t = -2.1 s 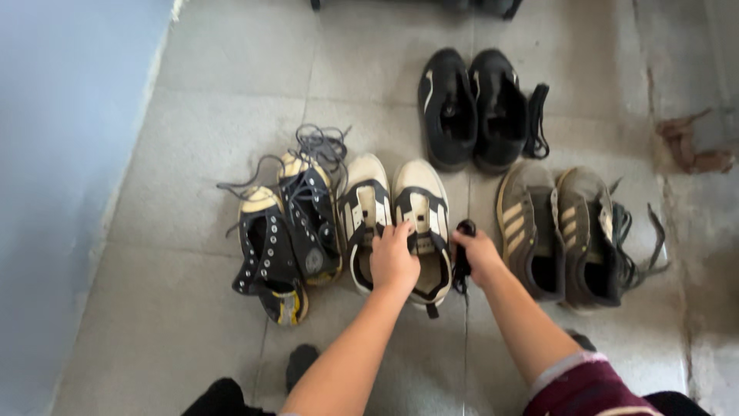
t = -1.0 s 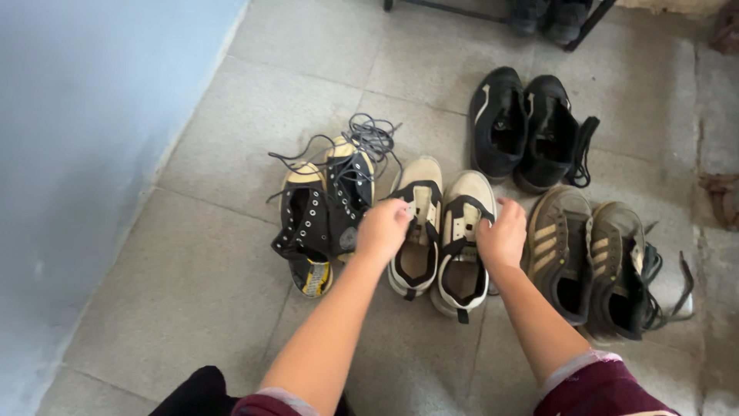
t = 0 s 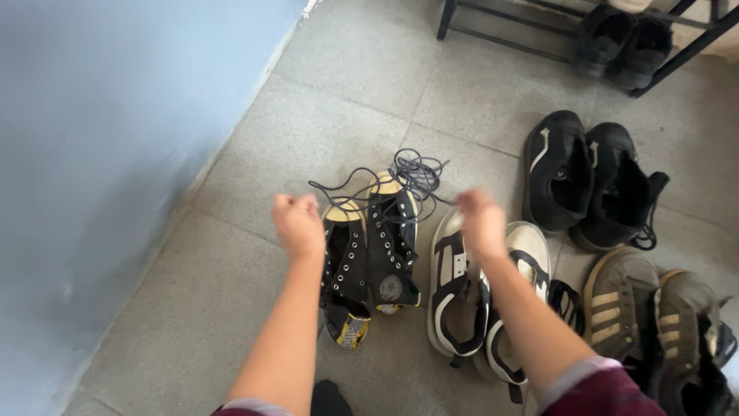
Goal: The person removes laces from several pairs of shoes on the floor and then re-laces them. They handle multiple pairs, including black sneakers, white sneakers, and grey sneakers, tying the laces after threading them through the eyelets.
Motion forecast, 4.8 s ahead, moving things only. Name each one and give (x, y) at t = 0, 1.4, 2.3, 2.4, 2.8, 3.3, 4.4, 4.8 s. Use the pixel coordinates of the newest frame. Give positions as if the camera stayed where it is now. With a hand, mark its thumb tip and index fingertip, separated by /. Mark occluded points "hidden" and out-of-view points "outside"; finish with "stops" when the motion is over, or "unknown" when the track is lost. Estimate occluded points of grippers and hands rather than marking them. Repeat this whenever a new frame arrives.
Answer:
dark blue-grey shoelaces: (404, 179) (419, 176) (352, 150) (340, 150) (327, 156) (403, 180) (409, 185) (411, 191)
left hand: (313, 204)/(310, 200) (386, 145)/(400, 146) (210, 127)/(224, 122) (195, 125)/(209, 122) (327, 161)/(328, 160) (397, 186)/(402, 187) (392, 166)/(400, 176) (392, 194)/(397, 202)
right hand: (467, 206)/(460, 202) (424, 181)/(426, 173) (475, 183)/(471, 168) (461, 186)/(458, 176) (384, 218)/(388, 204) (403, 206)/(403, 203) (402, 220)/(392, 226) (425, 170)/(411, 175)

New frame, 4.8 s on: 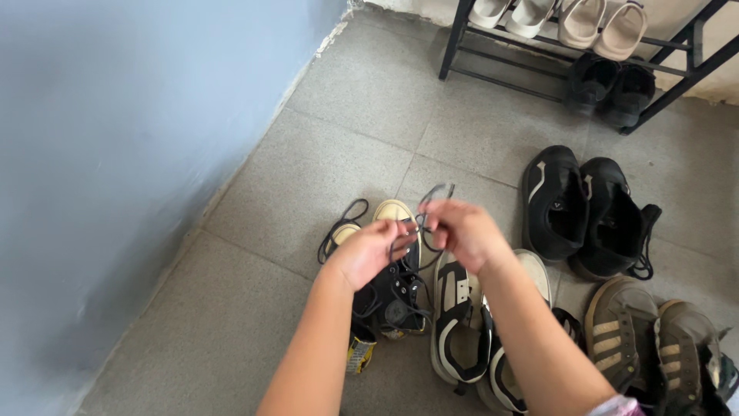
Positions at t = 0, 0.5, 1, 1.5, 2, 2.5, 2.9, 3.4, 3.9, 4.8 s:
dark blue-grey shoelaces: (418, 225) (429, 232) (420, 226) (415, 227) (422, 232) (408, 199) (438, 215) (432, 170) (490, 168) (387, 189)
left hand: (403, 230)/(407, 237) (428, 230)/(432, 243) (407, 215)/(415, 212) (389, 203)/(396, 210) (376, 225)/(351, 189) (322, 204)/(324, 201) (463, 219)/(459, 179) (398, 204)/(393, 162) (384, 202)/(381, 206) (333, 147)/(332, 123)
right hand: (433, 207)/(420, 212) (436, 242)/(418, 241) (424, 228)/(418, 232) (424, 228)/(408, 230) (447, 222)/(439, 213) (479, 205)/(471, 182) (430, 198)/(416, 175) (470, 178)/(468, 166) (675, 114)/(677, 95) (429, 226)/(429, 231)

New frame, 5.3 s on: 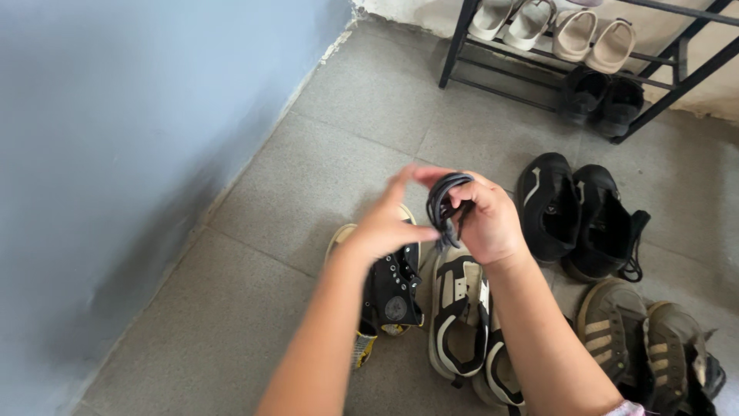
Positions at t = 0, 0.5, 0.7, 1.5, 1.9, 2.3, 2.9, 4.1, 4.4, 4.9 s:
dark blue-grey shoelaces: (442, 200) (475, 211) (428, 217) (330, 265) (339, 242) (299, 230) (313, 249) stops
black canvas sneaker with yellow heel: (365, 306) (365, 306) (365, 306) (353, 287) (361, 273) (356, 275) (361, 273) (351, 260) stops
black canvas sneaker with round patch: (396, 275) (396, 275) (396, 275) (393, 260) (399, 258) (400, 259) (405, 258) (399, 267) stops
left hand: (432, 237)/(406, 171) (416, 241)/(419, 246) (375, 216)/(406, 223) (346, 287)/(333, 293) (351, 259)/(339, 261) (304, 229)/(292, 231) (339, 261)/(317, 259) (498, 304)/(492, 289) (585, 344)/(578, 325) (691, 404)/(684, 382)
right hand: (462, 191)/(439, 173) (529, 170)/(526, 180) (472, 189)/(467, 193) (388, 291)/(400, 250) (399, 288)/(403, 251) (400, 291)/(405, 254) (404, 289)/(421, 255) (508, 321)/(509, 286) (620, 365)/(623, 327) outside

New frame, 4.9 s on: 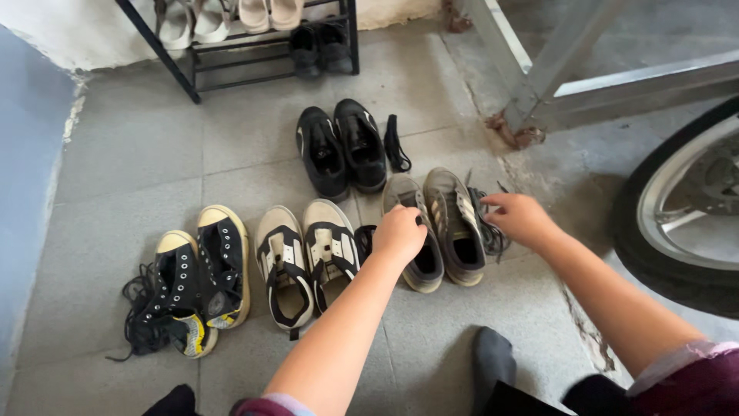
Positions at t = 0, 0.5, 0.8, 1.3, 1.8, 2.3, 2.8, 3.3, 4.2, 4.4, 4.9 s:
flat grey shoelace: (497, 225) (505, 221) (505, 221) (508, 226) (517, 160) (493, 145) (507, 142) (554, 129) (514, 163) stops
left hand: (422, 226)/(419, 214) (458, 216)/(456, 208) (469, 193)/(468, 187) (463, 190)/(464, 185) (485, 195)/(491, 193) (486, 162)/(495, 143) (495, 134)/(502, 129) (455, 185)/(454, 180) (453, 207)/(453, 204) (452, 206)/(453, 203) (455, 199)/(455, 199)
right hand: (487, 219)/(484, 202) (510, 211)/(509, 205) (495, 200)/(495, 197) (503, 206)/(509, 206) (524, 113)/(525, 115) (512, 124)/(513, 126) (515, 161)/(509, 143) (555, 144)/(539, 123) (470, 189)/(467, 187) (470, 191)/(465, 187) (463, 193)/(458, 187)

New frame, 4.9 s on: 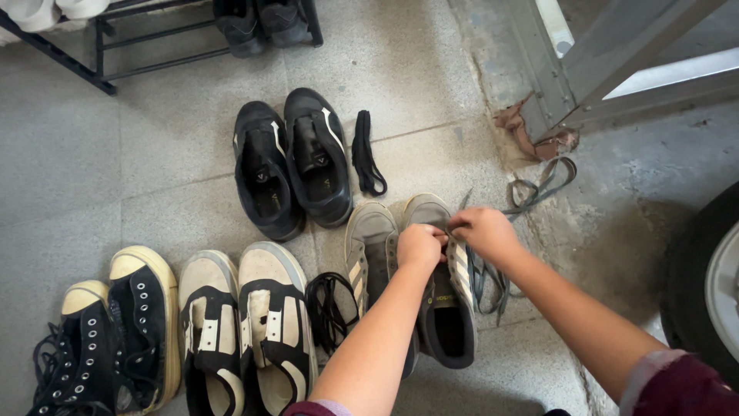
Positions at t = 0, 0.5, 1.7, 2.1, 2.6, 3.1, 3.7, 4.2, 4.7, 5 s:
flat grey shoelace: (536, 192) (534, 195) (534, 192) (534, 192) (533, 196) (540, 194) (410, 229) (508, 193) (473, 214) (459, 214)
left hand: (445, 237)/(447, 235) (429, 237)/(417, 221) (412, 241)/(410, 228) (403, 222)/(402, 227) (407, 171)/(405, 159) (405, 250)/(399, 241) (245, 111)/(262, 108) (441, 193)/(444, 199) (469, 207)/(476, 222) (415, 213)/(417, 221)
right hand: (457, 234)/(450, 222) (440, 232)/(437, 223) (426, 242)/(428, 240) (431, 235)/(427, 227) (413, 233)/(411, 223) (416, 248)/(407, 234) (435, 235)/(426, 215) (475, 225)/(473, 210) (479, 229)/(464, 213) (500, 214)/(496, 202)

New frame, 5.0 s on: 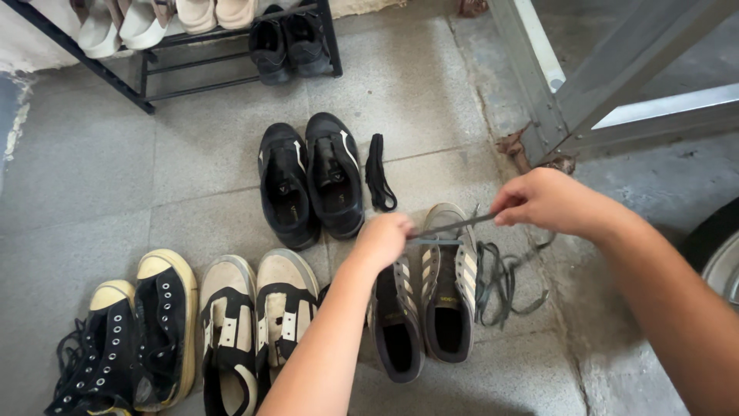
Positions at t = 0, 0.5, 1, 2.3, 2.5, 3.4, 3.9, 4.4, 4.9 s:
flat grey shoelace: (456, 225) (464, 203) (467, 220) (476, 174) (462, 171) (458, 189) (443, 221) (459, 208) (437, 209)
grey sneaker with white stripes: (447, 284) (447, 284) (447, 284) (447, 284) (447, 284) (447, 284) (447, 284) (454, 285) (445, 303)
left hand: (417, 225)/(419, 233) (447, 190)/(455, 185) (462, 196)/(471, 197) (474, 148)/(495, 149) (447, 116)/(477, 124) (414, 134)/(429, 147) (440, 231)/(429, 235) (451, 203)/(454, 210) (429, 190)/(424, 191)
right hand: (491, 224)/(488, 215) (485, 204)/(480, 195) (470, 224)/(457, 218) (477, 182)/(499, 155) (455, 212)/(452, 185) (467, 214)/(456, 209) (450, 217)/(444, 214) (452, 238)/(450, 231) (435, 248)/(433, 243)

